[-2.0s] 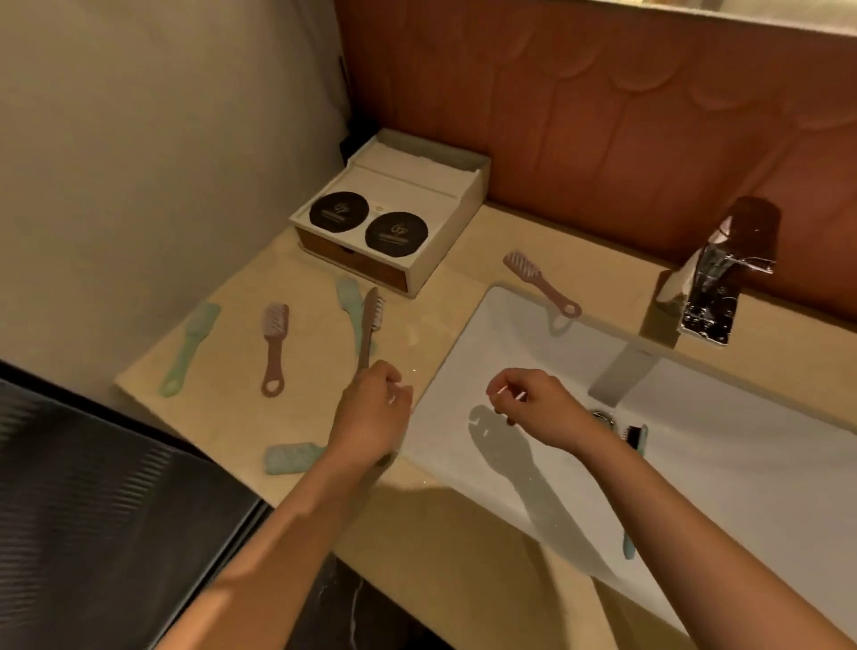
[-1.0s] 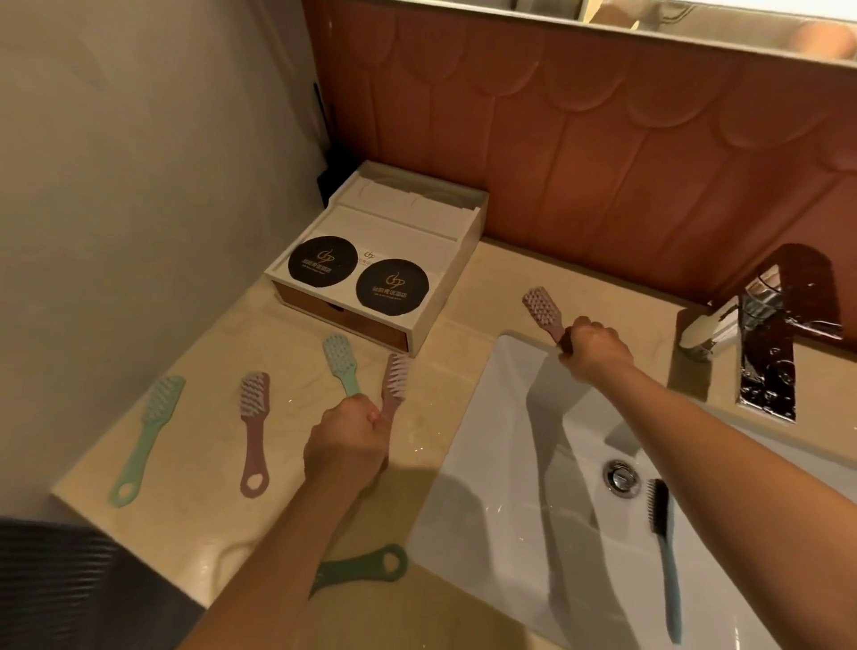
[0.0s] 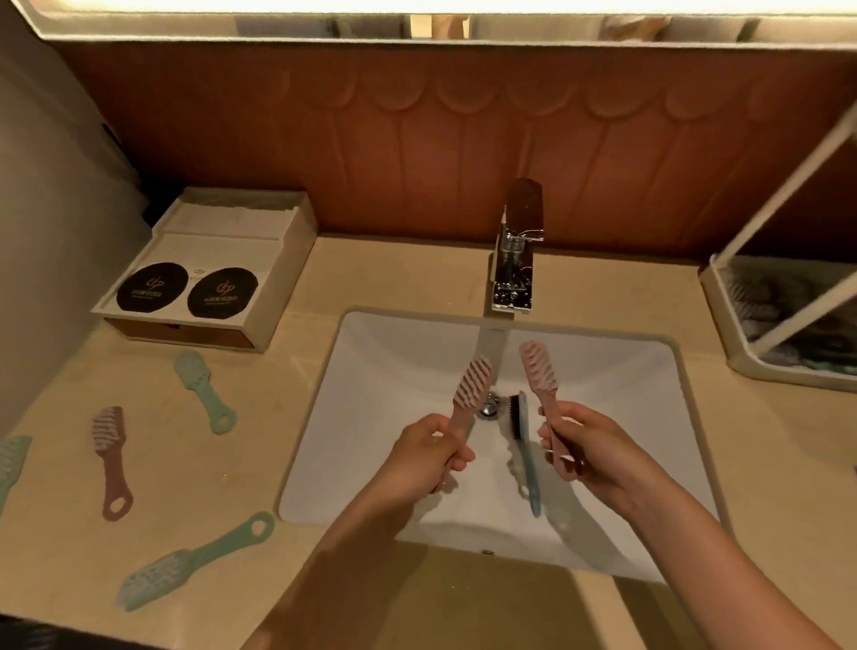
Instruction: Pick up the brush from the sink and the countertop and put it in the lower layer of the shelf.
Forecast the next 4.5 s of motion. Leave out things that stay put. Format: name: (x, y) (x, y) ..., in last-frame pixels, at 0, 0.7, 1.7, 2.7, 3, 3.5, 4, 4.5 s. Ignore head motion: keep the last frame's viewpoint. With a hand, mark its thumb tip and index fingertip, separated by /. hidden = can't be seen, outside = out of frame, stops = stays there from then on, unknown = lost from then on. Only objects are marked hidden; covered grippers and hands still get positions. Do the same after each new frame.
pink scrub brush: (462, 415) (743, 432) (841, 385) outside outside (831, 328) (851, 326) (851, 326)
pink scrub brush: (550, 405) (843, 440) (834, 318) (826, 321) stops
left hand: (456, 434)/(464, 445) (742, 436)/(767, 460) (855, 383)/outside outside (843, 342)/(796, 304) (826, 311)/(806, 304) (800, 354)/(770, 335) (692, 449)/(674, 440)
right hand: (547, 425)/(529, 418) (815, 446)/(806, 455) (831, 310)/(822, 308) outside outside (845, 307)/(828, 308) (855, 343)/(838, 338) (707, 437)/(696, 435)

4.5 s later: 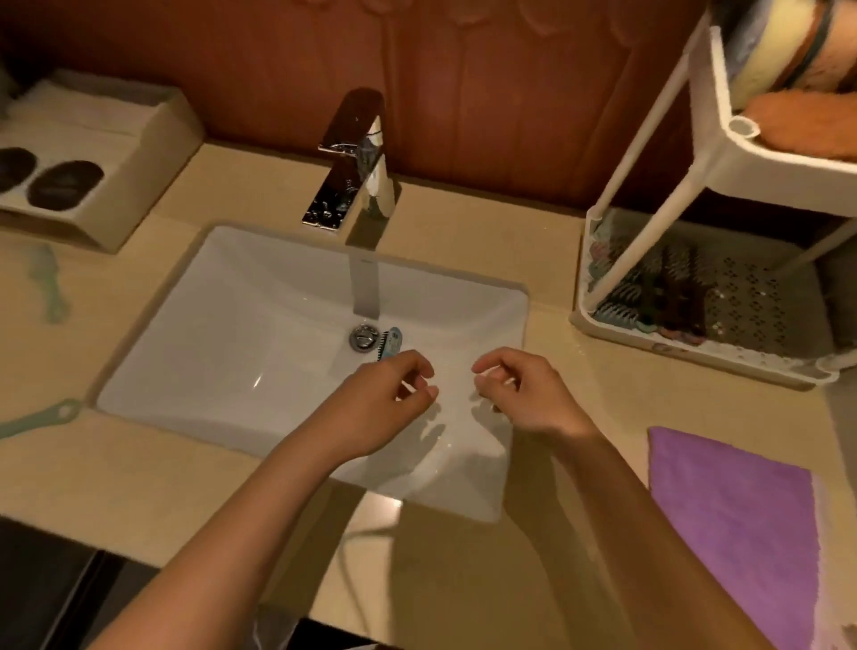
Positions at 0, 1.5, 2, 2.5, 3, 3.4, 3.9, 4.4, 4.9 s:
mint green scrub brush: (11, 428) outside outside outside (32, 329) (189, 321) (402, 367) (583, 372) (664, 341)
mint green scrub brush: (50, 283) outside outside (34, 307) (87, 315) (223, 319) (445, 352) (628, 376) (738, 314)
left hand: (438, 380)/(438, 372) outside outside (10, 379)/(14, 368) (127, 322)/(129, 306) (223, 290)/(251, 292) (424, 314)/(429, 314) (579, 376)/(576, 384) (651, 354)/(654, 351)
right hand: (474, 374)/(467, 371) (35, 310)/(59, 283) (65, 309)/(88, 319) (147, 323)/(143, 341) (186, 331)/(179, 357) (287, 354)/(248, 352) (430, 380)/(432, 366) (618, 386)/(600, 384) (723, 319)/(726, 317)

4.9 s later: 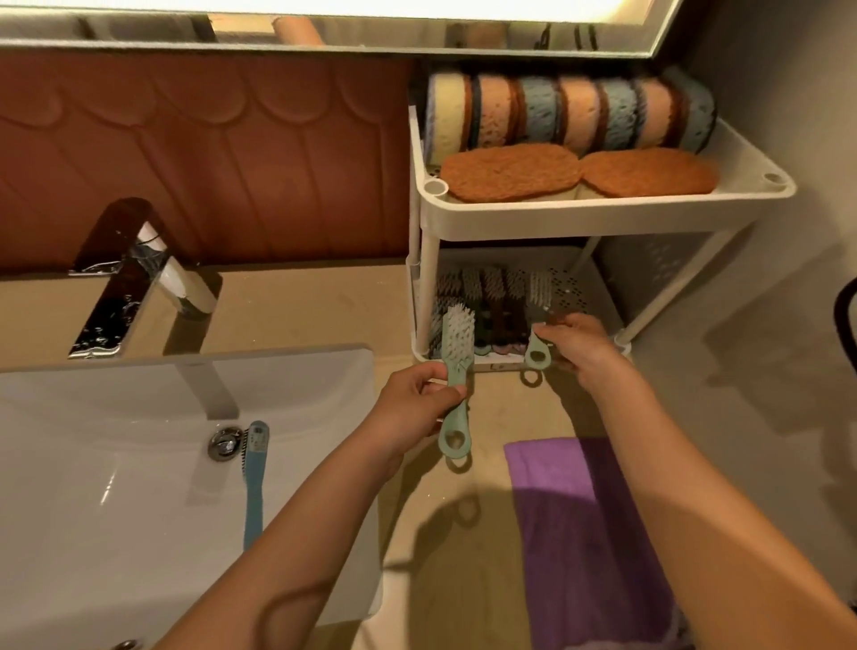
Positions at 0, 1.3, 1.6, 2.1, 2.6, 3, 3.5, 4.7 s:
mint green scrub brush: (457, 378) (479, 369) (530, 350) (562, 310) (559, 307) (555, 306) (555, 306) hidden
left hand: (465, 387)/(469, 382) (485, 374)/(471, 391) (455, 348)/(427, 338) (432, 302)/(422, 305) (432, 303)/(420, 308) (428, 341)/(407, 316) (288, 495)/(288, 477) outside
right hand: (532, 328)/(534, 325) (477, 366)/(482, 341) (536, 338)/(537, 319) (564, 295)/(571, 279) (560, 293)/(567, 281) (495, 321)/(486, 320) (325, 445)/(313, 444) outside

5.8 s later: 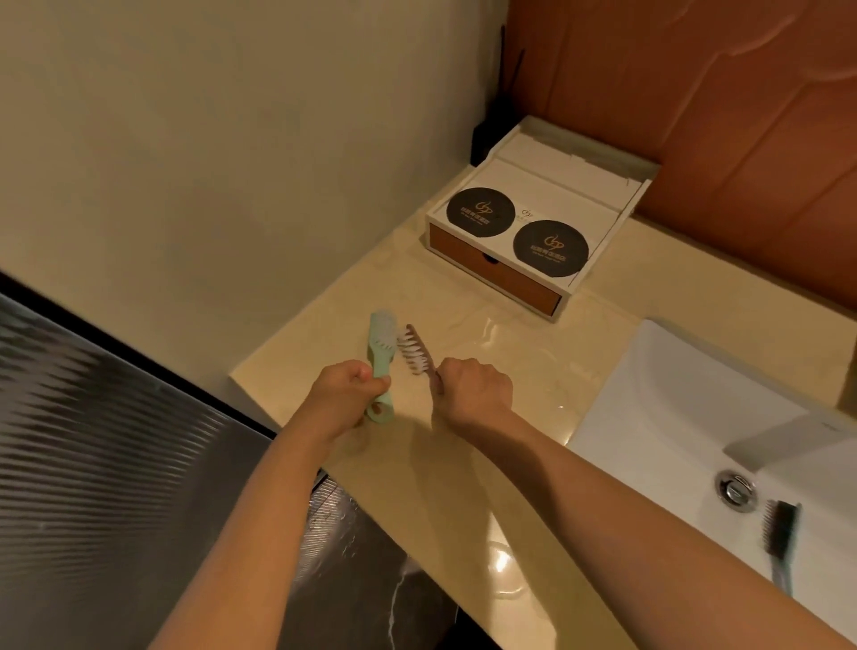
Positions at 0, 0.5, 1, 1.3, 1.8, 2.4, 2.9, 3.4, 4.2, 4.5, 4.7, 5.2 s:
pink scrub brush: (431, 375) (730, 458) outside outside outside outside outside outside outside stops
mint green scrub brush: (380, 366) (589, 408) (824, 527) outside outside outside outside outside outside outside outside outside
left hand: (388, 377)/(370, 385) (574, 417)/(582, 428) (792, 524)/(805, 536) outside outside outside outside outside outside outside outside outside
right hand: (445, 385)/(444, 373) (711, 467)/(699, 465) outside outside outside outside outside outside outside outside outside outside

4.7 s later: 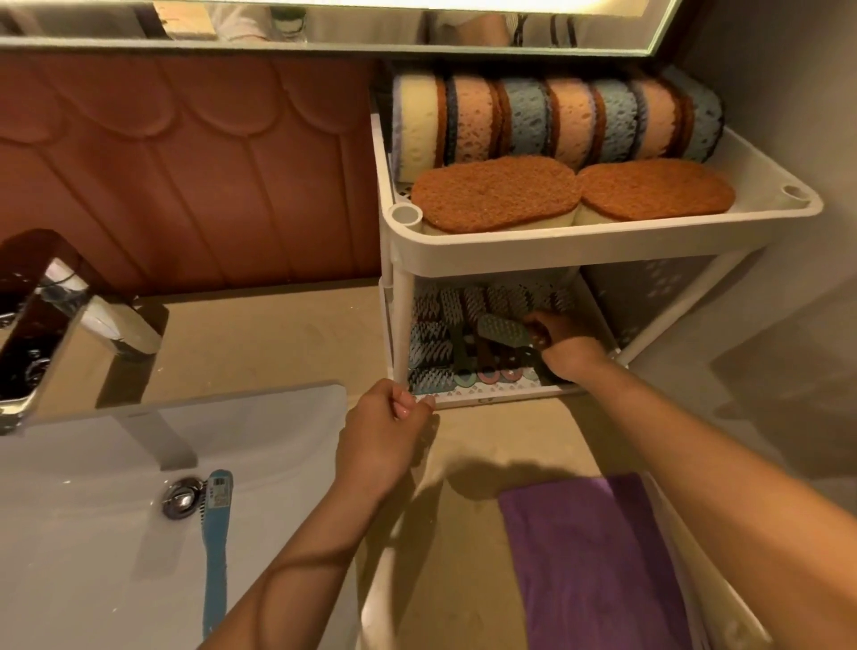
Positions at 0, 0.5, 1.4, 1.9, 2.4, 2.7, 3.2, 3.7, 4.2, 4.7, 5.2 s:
blue brush with black bristles: (216, 547) (216, 547) (215, 549) (203, 549) (139, 604) (211, 554) (427, 480) (486, 411) (506, 358) (520, 359) (524, 364)
left hand: (428, 391)/(416, 406) (384, 427)/(386, 436) (57, 631)/(75, 628) (32, 633)/(58, 592) (49, 583)/(70, 570) (118, 529)/(141, 526) (372, 489)/(368, 461) (456, 419)/(443, 396) (481, 365)/(463, 348) (493, 362)/(481, 333) (496, 366)/(484, 349)
right hand: (539, 340)/(523, 324) (522, 336)/(516, 324) (191, 578)/(215, 566) (196, 592)/(186, 591) (119, 646)/(139, 645) (208, 585)/(220, 518) (449, 498)/(443, 453) (516, 415)/(506, 394) (527, 355)/(521, 348) (536, 362)/(536, 348) (544, 358)/(542, 348)

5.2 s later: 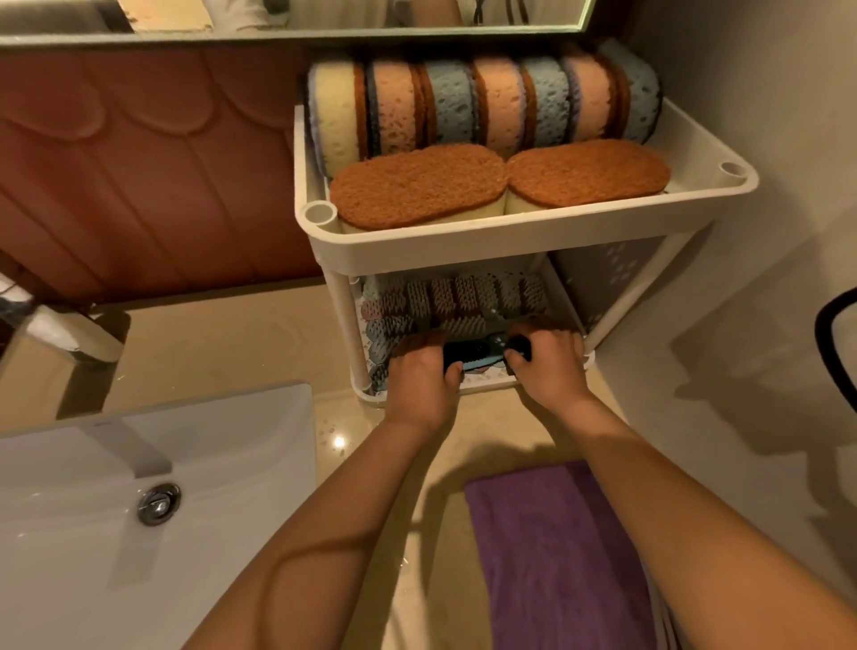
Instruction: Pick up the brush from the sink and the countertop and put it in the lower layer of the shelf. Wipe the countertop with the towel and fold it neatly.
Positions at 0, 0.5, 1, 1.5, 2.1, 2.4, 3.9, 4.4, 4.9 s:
purple towel: (560, 563) (560, 563) (560, 563) (561, 594) (557, 571) (550, 511) outside outside outside
left hand: (458, 357)/(447, 341) (409, 445)/(412, 441) (358, 557)/(372, 530) outside/(400, 582) (541, 586)/(517, 533) (541, 494)/(529, 433) outside outside outside
right hand: (510, 347)/(509, 337) (450, 390)/(436, 386) (447, 514)/(436, 494) (532, 583)/(552, 526) (568, 515)/(559, 458) (555, 442)/(560, 402) outside/(413, 625) outside/(380, 614) outside

